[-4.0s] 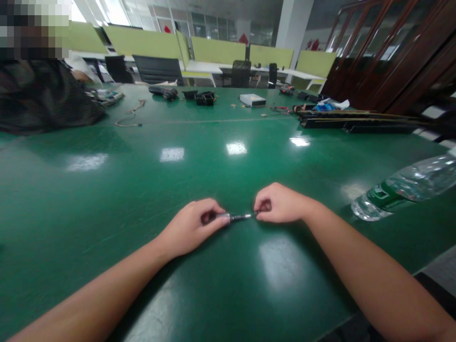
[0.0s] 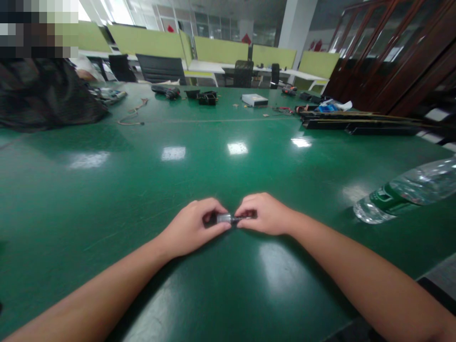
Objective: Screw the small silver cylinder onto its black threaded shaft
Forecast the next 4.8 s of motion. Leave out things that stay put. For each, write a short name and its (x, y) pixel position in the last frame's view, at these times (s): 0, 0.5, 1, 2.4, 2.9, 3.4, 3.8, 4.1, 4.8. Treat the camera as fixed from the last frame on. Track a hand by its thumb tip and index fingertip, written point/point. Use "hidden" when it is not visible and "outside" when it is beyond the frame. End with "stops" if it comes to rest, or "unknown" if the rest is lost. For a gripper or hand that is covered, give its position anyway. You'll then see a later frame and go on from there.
small metal threaded cylinder: (237, 219) (235, 219) (233, 219) (243, 220) (257, 214) (237, 219) (235, 220) (235, 220) (240, 219)
right hand: (240, 225)/(238, 220) (238, 225)/(234, 220) (234, 226)/(232, 222) (245, 226)/(243, 224) (260, 218)/(257, 216) (240, 225)/(231, 220) (238, 225)/(234, 222) (239, 226)/(236, 223) (242, 225)/(240, 223)

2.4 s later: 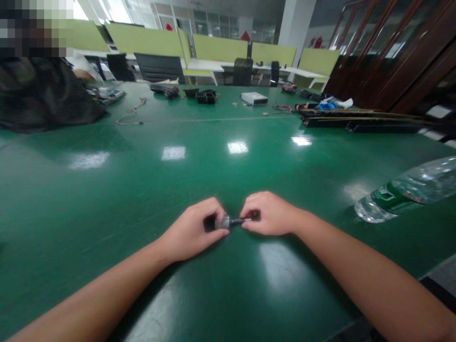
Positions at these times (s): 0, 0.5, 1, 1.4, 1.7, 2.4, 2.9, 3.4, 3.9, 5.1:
small metal threaded cylinder: (242, 220) (257, 214) (236, 219) (234, 220) (235, 221) (239, 219) (242, 219) (254, 213) (252, 213) (234, 218)
left hand: (226, 229)/(218, 227) (226, 228)/(218, 225) (226, 228)/(218, 225) (225, 228)/(218, 226) (225, 228)/(218, 225) (224, 229)/(217, 226) (224, 228)/(217, 225) (224, 227)/(218, 224) (226, 223)/(222, 219) (224, 225)/(228, 219)
right hand: (244, 226)/(243, 224) (260, 218)/(257, 216) (240, 226)/(231, 220) (238, 226)/(233, 222) (239, 226)/(235, 223) (242, 226)/(240, 223) (244, 224)/(243, 222) (256, 219)/(252, 217) (253, 220)/(250, 217) (236, 223)/(232, 220)

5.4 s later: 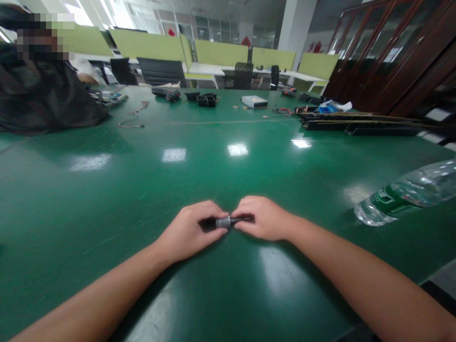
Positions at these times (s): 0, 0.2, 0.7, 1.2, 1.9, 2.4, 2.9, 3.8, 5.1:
small metal threaded cylinder: (234, 220) (234, 220) (237, 220) (242, 219) (253, 216) (234, 220) (235, 221) (243, 219) (236, 220)
right hand: (236, 227)/(232, 222) (237, 226)/(233, 223) (240, 225)/(235, 222) (246, 223)/(241, 222) (257, 221)/(251, 219) (236, 226)/(233, 223) (238, 226)/(234, 224) (246, 225)/(243, 223) (241, 226)/(235, 223)

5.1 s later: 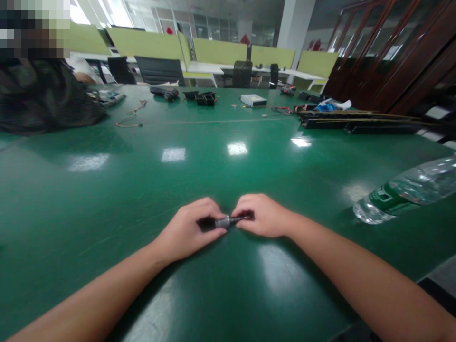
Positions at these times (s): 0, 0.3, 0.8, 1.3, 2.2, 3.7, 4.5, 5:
small metal threaded cylinder: (234, 219) (236, 219) (239, 219) (243, 219) (255, 215) (231, 219) (236, 219) (237, 219)
right hand: (239, 225)/(233, 222) (239, 226)/(234, 223) (243, 224)/(238, 223) (246, 224)/(242, 222) (260, 219)/(254, 218) (233, 225)/(229, 221) (237, 224)/(235, 221) (240, 225)/(237, 222)

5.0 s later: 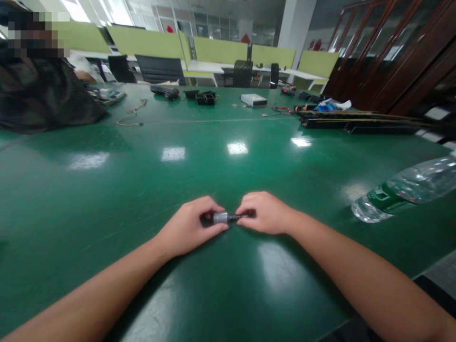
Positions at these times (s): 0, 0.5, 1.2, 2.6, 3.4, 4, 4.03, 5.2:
small metal threaded cylinder: (237, 218) (241, 217) (252, 213) (233, 216) (238, 216) (243, 216) (243, 216) (250, 214)
right hand: (240, 223)/(237, 220) (243, 222)/(241, 220) (254, 218)/(251, 216) (237, 221)/(233, 219) (241, 220)/(237, 219) (246, 220)/(243, 219) (246, 220)/(243, 219) (253, 218)/(249, 216)

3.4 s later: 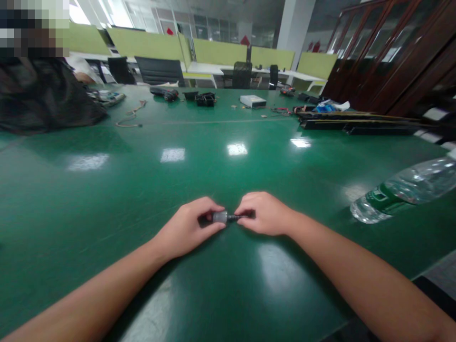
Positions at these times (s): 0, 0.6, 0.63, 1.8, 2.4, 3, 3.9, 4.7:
small metal threaded cylinder: (237, 217) (241, 217) (242, 217) (249, 215) (229, 218) (230, 217) (234, 217) (237, 217)
right hand: (240, 221)/(236, 220) (244, 221)/(241, 220) (245, 221)/(242, 220) (251, 219)/(247, 217) (230, 223)/(227, 219) (231, 222)/(227, 218) (237, 222)/(232, 219) (240, 222)/(236, 220)

